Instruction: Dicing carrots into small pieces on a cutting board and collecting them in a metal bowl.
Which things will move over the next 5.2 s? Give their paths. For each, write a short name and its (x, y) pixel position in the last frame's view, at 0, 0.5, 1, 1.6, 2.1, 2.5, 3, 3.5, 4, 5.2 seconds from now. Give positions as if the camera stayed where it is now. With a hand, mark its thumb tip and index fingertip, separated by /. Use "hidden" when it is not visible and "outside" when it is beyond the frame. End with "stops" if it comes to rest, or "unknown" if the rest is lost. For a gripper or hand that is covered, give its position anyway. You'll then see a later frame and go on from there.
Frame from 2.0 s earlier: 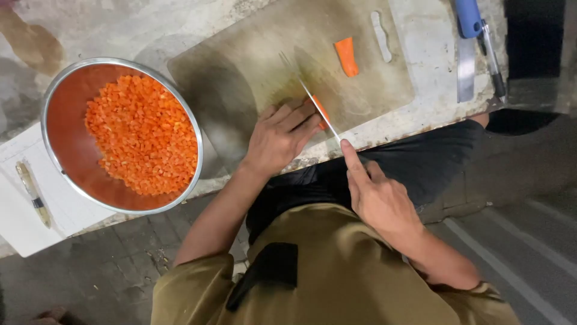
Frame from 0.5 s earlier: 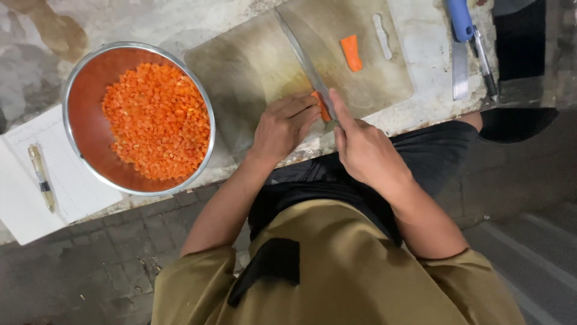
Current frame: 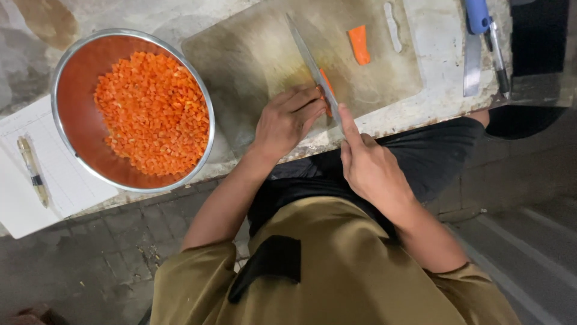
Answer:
chef's knife with brown handle: (322, 83) (338, 76) (356, 77) (325, 92) (328, 90) (321, 75) (313, 61) (310, 67) (311, 72) (305, 68)
orange carrot piece: (326, 88) (322, 92) (321, 98) (314, 103) (316, 104) (318, 102) (316, 101) (314, 101) (315, 100) (307, 102)
left hand: (325, 105)/(325, 108) (324, 108)/(322, 103) (328, 105)/(319, 91) (309, 115)/(301, 92) (311, 114)/(312, 104) (311, 112)/(311, 104) (311, 112)/(313, 102) (311, 111)/(313, 102) (313, 110)/(315, 99) (308, 115)/(302, 92)
right hand: (347, 146)/(342, 107) (357, 123)/(357, 87) (371, 134)/(376, 96) (350, 149)/(341, 116) (353, 146)/(344, 114) (351, 131)/(342, 93) (337, 117)/(330, 77) (332, 130)/(328, 90) (337, 133)/(331, 93) (330, 123)/(324, 78)

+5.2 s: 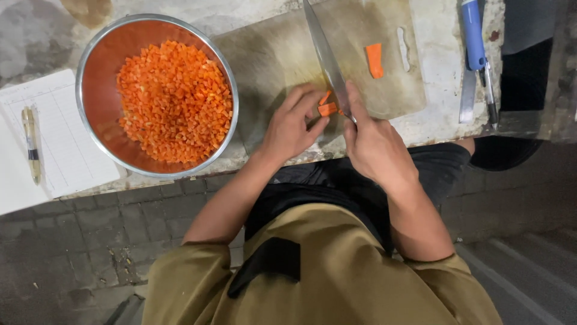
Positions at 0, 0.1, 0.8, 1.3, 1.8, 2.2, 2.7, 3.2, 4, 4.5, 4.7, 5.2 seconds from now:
chef's knife with brown handle: (334, 74) (333, 73) (329, 72) (331, 70) (323, 66) (322, 73) (321, 73) (321, 73) (211, 90) (368, 117) (396, 119) (357, 127)
left hand: (326, 119)/(325, 96) (331, 118)/(330, 90) (326, 113)/(325, 105) (325, 115)/(325, 111) (326, 113)/(327, 111) (325, 114)/(325, 112) (320, 113)/(322, 108) (322, 109)/(322, 105) (287, 113)/(297, 109) (168, 91)/(153, 88) (315, 129)/(298, 94) (358, 113)/(331, 62)
right hand: (350, 126)/(349, 85) (349, 128)/(349, 87) (344, 135)/(345, 98) (347, 129)/(347, 87) (338, 121)/(339, 82) (336, 135)/(337, 97) (336, 132)/(336, 86) (333, 123)/(336, 83) (310, 150)/(326, 121) (410, 168)/(426, 131) (420, 167)/(421, 138) (378, 173)/(376, 144)

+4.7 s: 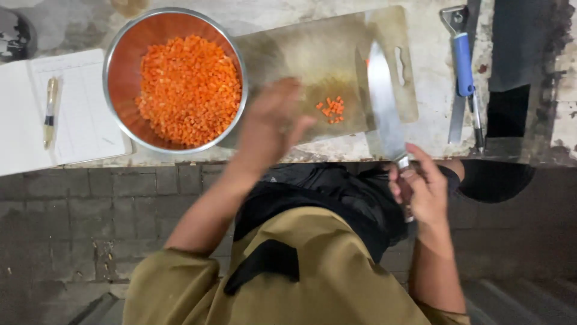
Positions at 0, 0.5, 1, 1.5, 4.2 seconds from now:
chef's knife with brown handle: (389, 126) (352, 133) (331, 141) (273, 145) (342, 91)
orange carrot piece: (368, 62) (368, 62) (368, 62) (368, 62) (338, 111)
left hand: (315, 122)/(303, 87) (356, 118)/(336, 68) (353, 85)/(331, 50) (105, 24)/outside (335, 117)/(342, 115)
right hand: (408, 172)/(411, 146) (369, 177)/(370, 151) (325, 162)/(334, 136) (304, 196)/(295, 171) unknown

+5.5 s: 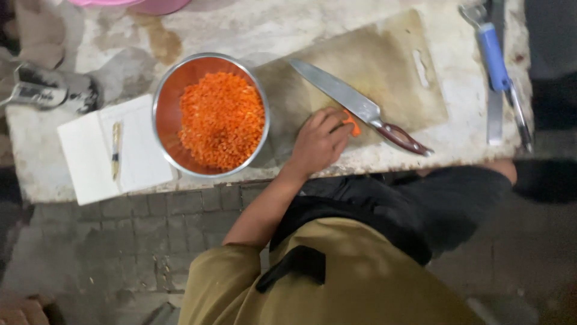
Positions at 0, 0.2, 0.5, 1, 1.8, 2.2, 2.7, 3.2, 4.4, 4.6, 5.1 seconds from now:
chef's knife with brown handle: (359, 106) (359, 106) (358, 103) (365, 117) (353, 116) (354, 111) (353, 115) (346, 109) (374, 120) (365, 118) (362, 107)
orange carrot piece: (352, 124) (350, 127) (350, 122) (354, 120) (353, 114) (353, 120) (352, 121) (346, 98) (351, 128) (353, 126) (349, 122)
left hand: (348, 133)/(355, 128) (350, 131)/(354, 127) (348, 130)/(353, 128) (350, 129)/(353, 127) (352, 123)/(354, 123) (352, 127)/(355, 125) (352, 126)/(354, 125) (350, 120)/(352, 120) (351, 135)/(348, 122) (347, 133)/(348, 128) (346, 130)/(348, 125)

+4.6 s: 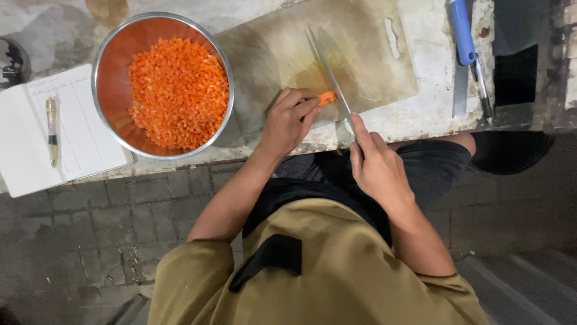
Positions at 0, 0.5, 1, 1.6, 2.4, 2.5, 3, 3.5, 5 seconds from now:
chef's knife with brown handle: (338, 90) (333, 77) (324, 67) (323, 67) (321, 65) (319, 59) (317, 63) stops
orange carrot piece: (325, 98) (324, 95) (320, 91) (320, 92) (318, 91) (319, 93) (318, 89) stops
left hand: (319, 107)/(320, 101) (318, 103)/(321, 98) (317, 100)/(323, 95) (317, 100)/(322, 96) (313, 99)/(317, 96) (313, 99)/(317, 96) (313, 95)/(317, 94) (313, 96)/(318, 95) (314, 96)/(314, 87)
right hand: (355, 144)/(352, 115) (354, 124)/(348, 92) (340, 121)/(339, 88) (339, 122)/(337, 87) (334, 117)/(335, 82) (333, 109)/(334, 74) (331, 121)/(331, 84) stops

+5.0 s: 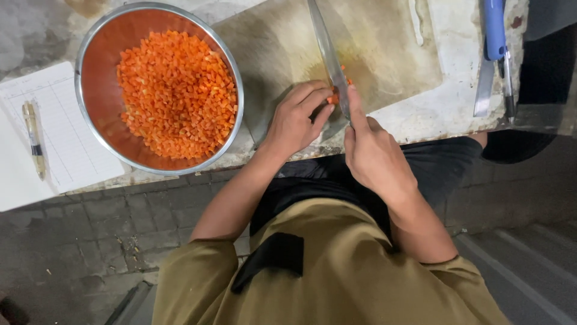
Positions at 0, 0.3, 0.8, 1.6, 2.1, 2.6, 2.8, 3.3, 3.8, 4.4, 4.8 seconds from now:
chef's knife with brown handle: (334, 70) (331, 70) (331, 69) (328, 70) (326, 71) (345, 68) (336, 68) (190, 108) (422, 92) (353, 138) (315, 147)
orange carrot piece: (333, 96) (332, 95) (331, 98) (330, 97) (337, 81) (337, 81) (337, 81) (337, 81) (337, 81) hidden hidden
left hand: (333, 105)/(333, 95) (332, 101)/(335, 96) (328, 104)/(329, 94) (326, 101)/(329, 96) (327, 97)/(330, 95) (328, 98)/(329, 92) (320, 107)/(321, 93) (263, 107)/(273, 109) (256, 106)/(247, 77) (365, 67)/(334, 35) (294, 64)/(254, 34)
right hand: (351, 133)/(351, 90) (346, 132)/(347, 93) (346, 126)/(347, 80) (344, 128)/(343, 84) (339, 131)/(341, 91) (360, 121)/(370, 87) (366, 125)/(384, 103) (299, 142)/(318, 131) (436, 141)/(443, 113) (353, 152)/(360, 121) (318, 168)/(321, 133)

